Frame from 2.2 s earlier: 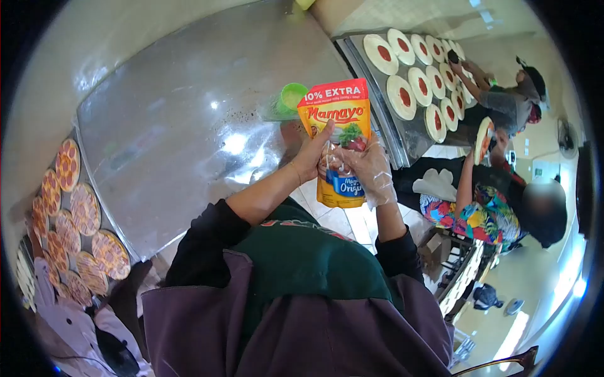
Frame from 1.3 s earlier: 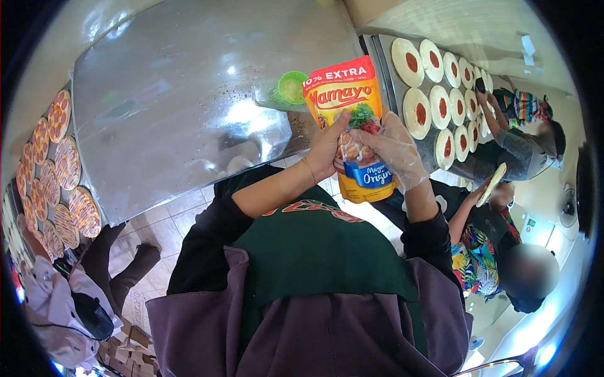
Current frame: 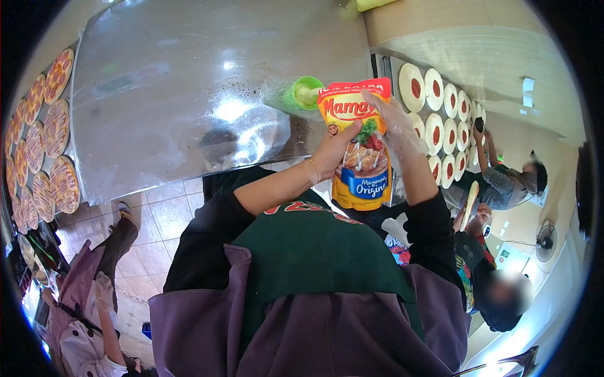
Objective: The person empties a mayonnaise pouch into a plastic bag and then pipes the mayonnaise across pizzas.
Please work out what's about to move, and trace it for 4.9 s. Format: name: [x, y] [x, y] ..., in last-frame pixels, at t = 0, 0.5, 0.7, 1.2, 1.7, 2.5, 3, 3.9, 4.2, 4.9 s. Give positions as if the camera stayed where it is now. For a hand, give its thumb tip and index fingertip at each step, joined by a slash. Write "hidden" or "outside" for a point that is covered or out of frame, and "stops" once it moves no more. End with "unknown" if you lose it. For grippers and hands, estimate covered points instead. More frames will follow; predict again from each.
yellow and red mayonnaise pouch: [358, 141] [353, 137] [352, 137] [354, 136] [355, 135] [356, 135] [356, 136] [310, 137] [230, 65] [224, 20]
left hand: [359, 120]/[365, 118] [353, 116]/[361, 117] [352, 116]/[361, 119] [354, 119]/[362, 121] [355, 118]/[363, 120] [357, 117]/[363, 117] [356, 124]/[359, 124] [300, 144]/[299, 132] [227, 64]/[229, 55] [212, 32]/[217, 10]
right hand: [361, 91]/[363, 92] [343, 93]/[358, 75] [342, 95]/[357, 77] [345, 96]/[355, 80] [347, 96]/[357, 78] [352, 94]/[359, 79] [350, 95]/[359, 82] [367, 118]/[349, 112] [288, 43]/[279, 44] [250, 16]/outside

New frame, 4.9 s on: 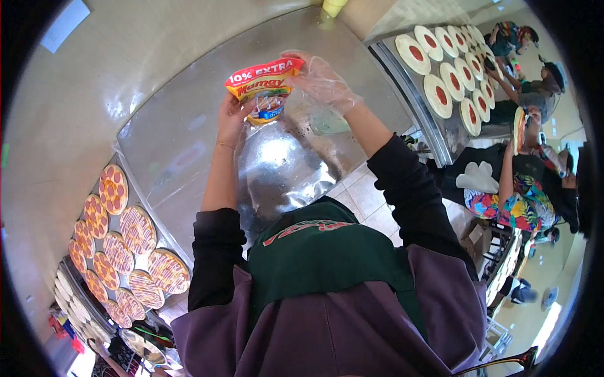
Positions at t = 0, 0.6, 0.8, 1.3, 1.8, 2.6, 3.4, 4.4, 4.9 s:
clear plastic piping bag: [327, 117] [327, 117] [327, 117] [334, 121] [348, 109] [353, 100] [352, 101] [345, 105] [342, 106]
left hand: [255, 103]/[246, 84] [296, 130]/[299, 134] [300, 115]/[305, 125] [314, 103]/[317, 103] [326, 79]/[323, 80] [353, 78]/[362, 67] [333, 82]/[333, 67] [351, 75]/[360, 79] [304, 108]/[311, 77]
right hand: [282, 81]/[279, 57] [386, 115]/[386, 116] [369, 117]/[372, 114] [367, 107]/[365, 107] [401, 101]/[397, 100] [391, 96]/[391, 81] [397, 110]/[395, 103] [365, 120]/[369, 101] [373, 126]/[373, 98]

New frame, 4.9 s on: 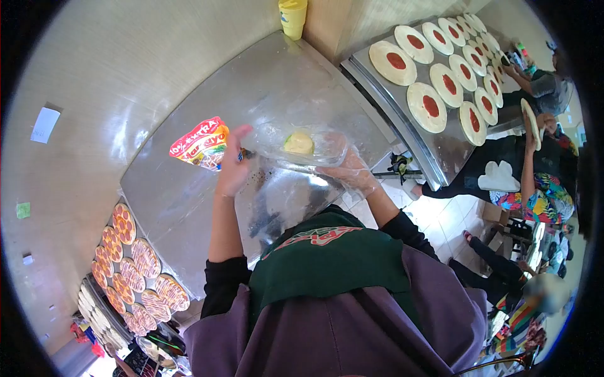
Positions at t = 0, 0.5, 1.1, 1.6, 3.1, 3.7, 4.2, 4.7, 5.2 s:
clear plastic piping bag: [300, 144] [303, 139] [327, 134] [319, 124] [106, 262] [91, 216] [94, 215] [94, 223] [93, 226]
left hand: [248, 162]/[249, 130] [318, 152]/[294, 124] [315, 140]/[320, 129] [292, 160]/[291, 139] [104, 267]/[102, 259] [82, 224]/[79, 215] [84, 220]/[86, 213] [80, 227]/[83, 221] [81, 227]/[84, 221]
right hand: [319, 170]/[324, 135] [303, 147]/[305, 139] [309, 167]/[311, 146] [325, 169]/[327, 153] [105, 264]/[101, 256] [96, 214]/[91, 205] [96, 216]/[91, 208] [93, 223]/[88, 215] [93, 227]/[87, 219]

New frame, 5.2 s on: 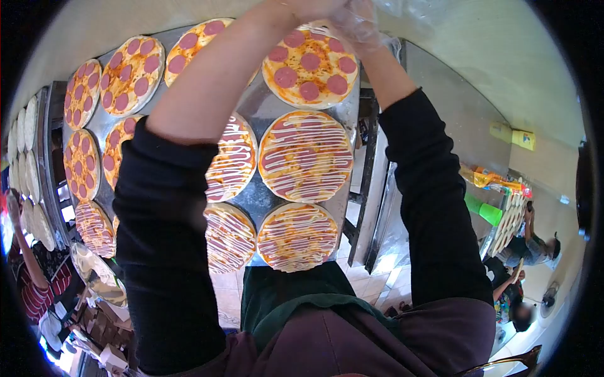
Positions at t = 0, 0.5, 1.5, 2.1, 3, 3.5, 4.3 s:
clear plastic piping bag: [363, 9] [386, 16] [318, 14] [292, 22] [388, 27] [309, 32] [381, 36]
left hand: outside outside outside outside outside outside [371, 21]/[384, 14]
right hand: outside outside [274, 2]/outside [249, 19]/outside [338, 26]/outside [271, 26]/outside [317, 41]/[317, 11]

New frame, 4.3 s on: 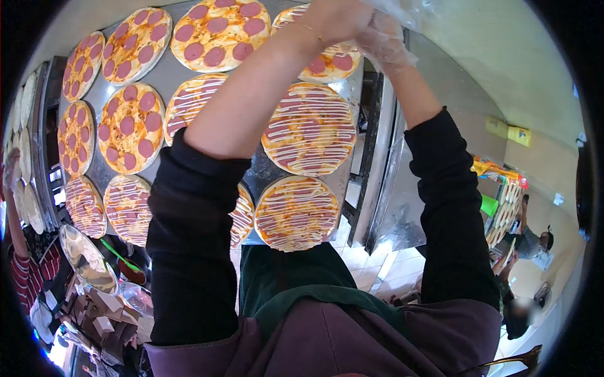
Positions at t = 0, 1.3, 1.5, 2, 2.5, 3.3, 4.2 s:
clear plastic piping bag: [392, 11] [385, 20] [347, 19] [360, 22] [358, 25] outside outside
left hand: outside [380, 6]/[387, 1] [336, 4]/outside [352, 3]/[359, 1] [349, 8]/[360, 5] outside outside
right hand: [330, 13]/outside [323, 30]/[328, 2] [303, 35]/[305, 5] [299, 35]/[303, 4] [324, 35]/[326, 6] outside outside

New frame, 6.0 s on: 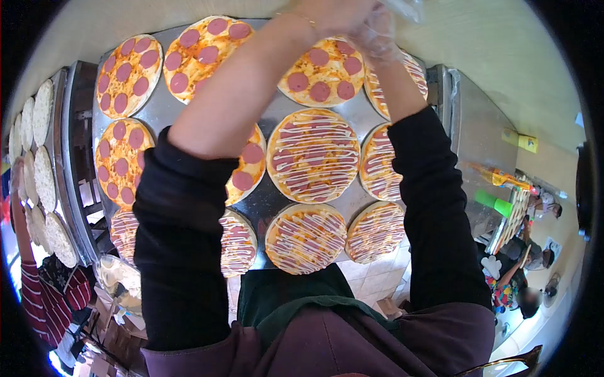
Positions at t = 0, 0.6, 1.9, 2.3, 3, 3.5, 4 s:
clear plastic piping bag: [394, 9] [374, 8] [334, 17] [383, 27] [374, 26] [405, 35] [383, 39]
left hand: outside outside outside [368, 1]/[377, 0] [359, 2]/outside [402, 25]/[406, 23] [375, 13]/[387, 5]

